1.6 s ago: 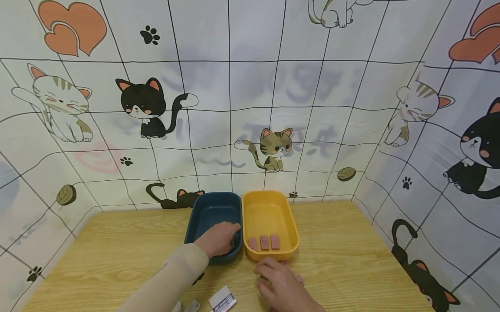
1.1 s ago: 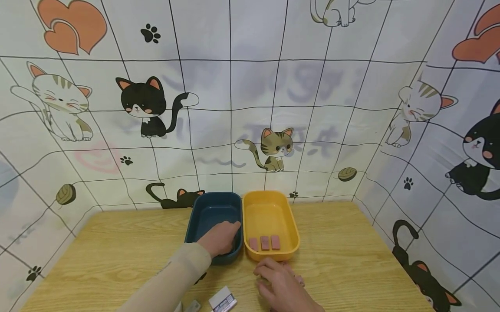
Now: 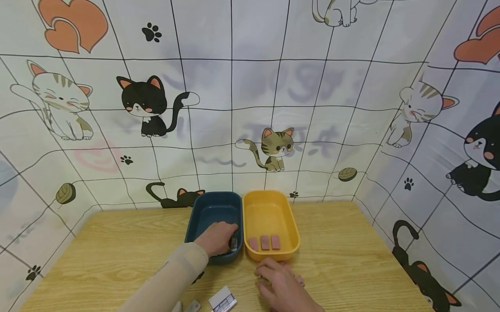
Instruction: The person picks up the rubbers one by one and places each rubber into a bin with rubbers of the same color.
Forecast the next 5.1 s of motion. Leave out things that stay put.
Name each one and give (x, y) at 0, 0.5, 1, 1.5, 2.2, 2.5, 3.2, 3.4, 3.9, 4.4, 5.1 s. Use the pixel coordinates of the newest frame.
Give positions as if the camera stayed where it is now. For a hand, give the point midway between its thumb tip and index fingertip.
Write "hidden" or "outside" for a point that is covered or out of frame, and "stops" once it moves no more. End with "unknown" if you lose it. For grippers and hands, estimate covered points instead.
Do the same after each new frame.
left hand: (234, 242) (228, 237) (224, 244) (229, 251) (239, 265) (242, 270) (249, 280) (251, 284) (254, 294) (257, 297) (258, 295)
right hand: (258, 281) (259, 277) (263, 272) (262, 272) (266, 272) (271, 276) (265, 280) (265, 279) (273, 284) (271, 285) (275, 281)

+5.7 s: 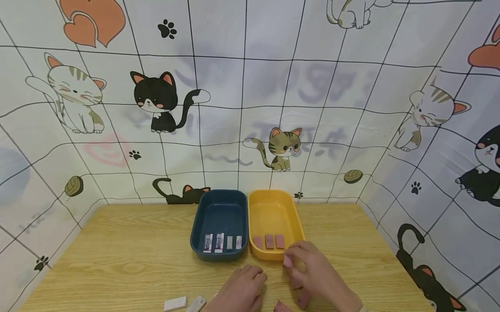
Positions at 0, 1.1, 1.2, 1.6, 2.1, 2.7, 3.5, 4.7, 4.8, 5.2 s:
pink rubber: (287, 261) (289, 233) (288, 233) (288, 236) (287, 240) stops
left hand: (266, 291) (268, 290) (268, 290) (268, 290) (268, 291) (266, 291) (260, 282) (230, 283) (227, 283) (211, 285)
right hand: (290, 262) (296, 239) (295, 240) (294, 240) (293, 240) (293, 242) (288, 237) (273, 256) (272, 260) (268, 265)

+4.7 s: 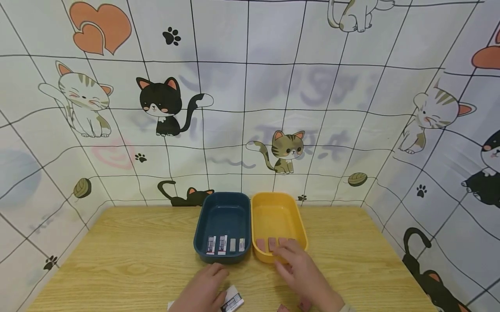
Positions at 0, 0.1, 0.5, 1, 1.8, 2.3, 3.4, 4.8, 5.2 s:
plain white rubber: (171, 305) hidden hidden hidden hidden (181, 303) (179, 304) (193, 271) (200, 255)
left hand: (233, 285) (229, 285) (214, 287) (202, 290) (192, 295) (193, 299) (186, 299) (200, 264) (205, 251)
right hand: (275, 259) (274, 262) (270, 267) (263, 276) (258, 283) (256, 287) (253, 291) (246, 291) (248, 290)

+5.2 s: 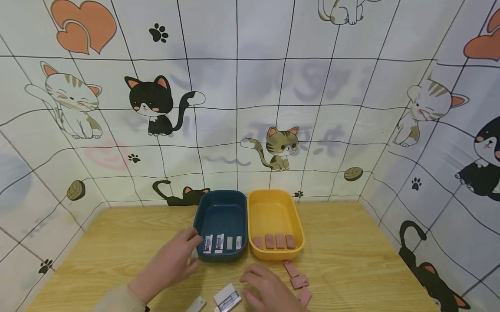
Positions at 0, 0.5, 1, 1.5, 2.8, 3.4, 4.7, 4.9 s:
plain white rubber: (193, 255) (198, 241) (204, 229) (208, 224) hidden (210, 229) hidden hidden
left hand: (200, 251) (205, 238) (211, 229) (216, 225) (218, 226) (217, 226) (223, 234) (224, 237)
right hand: (244, 288) (244, 286) (244, 285) (245, 285) (245, 287) (247, 288) (259, 267) (264, 265)

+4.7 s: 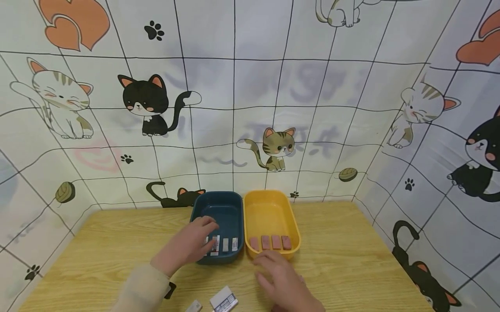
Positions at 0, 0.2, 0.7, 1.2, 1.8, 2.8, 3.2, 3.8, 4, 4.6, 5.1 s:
left hand: (220, 236) (221, 239) (222, 247) (230, 261) (240, 273) (264, 304) (263, 305) (267, 310) (267, 310) (266, 304) (261, 297)
right hand: (257, 269) (261, 267) (274, 265) (283, 267) (284, 271) (285, 277) (285, 277) (286, 277) (286, 275) (286, 278) (280, 277)

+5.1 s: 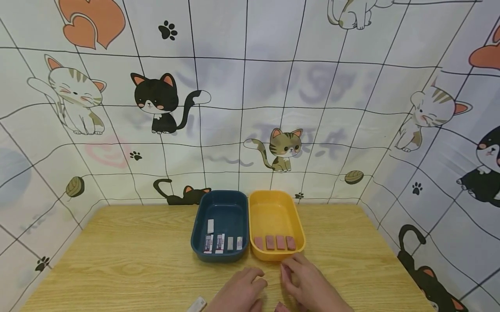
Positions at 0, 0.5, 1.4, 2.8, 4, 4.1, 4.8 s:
pink rubber: (284, 272) (280, 264) (274, 237) (259, 225) (256, 226) stops
left hand: (266, 296) (261, 286) (257, 276) (253, 260) (250, 262) (249, 262) (242, 260)
right hand: (285, 277) (280, 262) (275, 238) (259, 230) stops

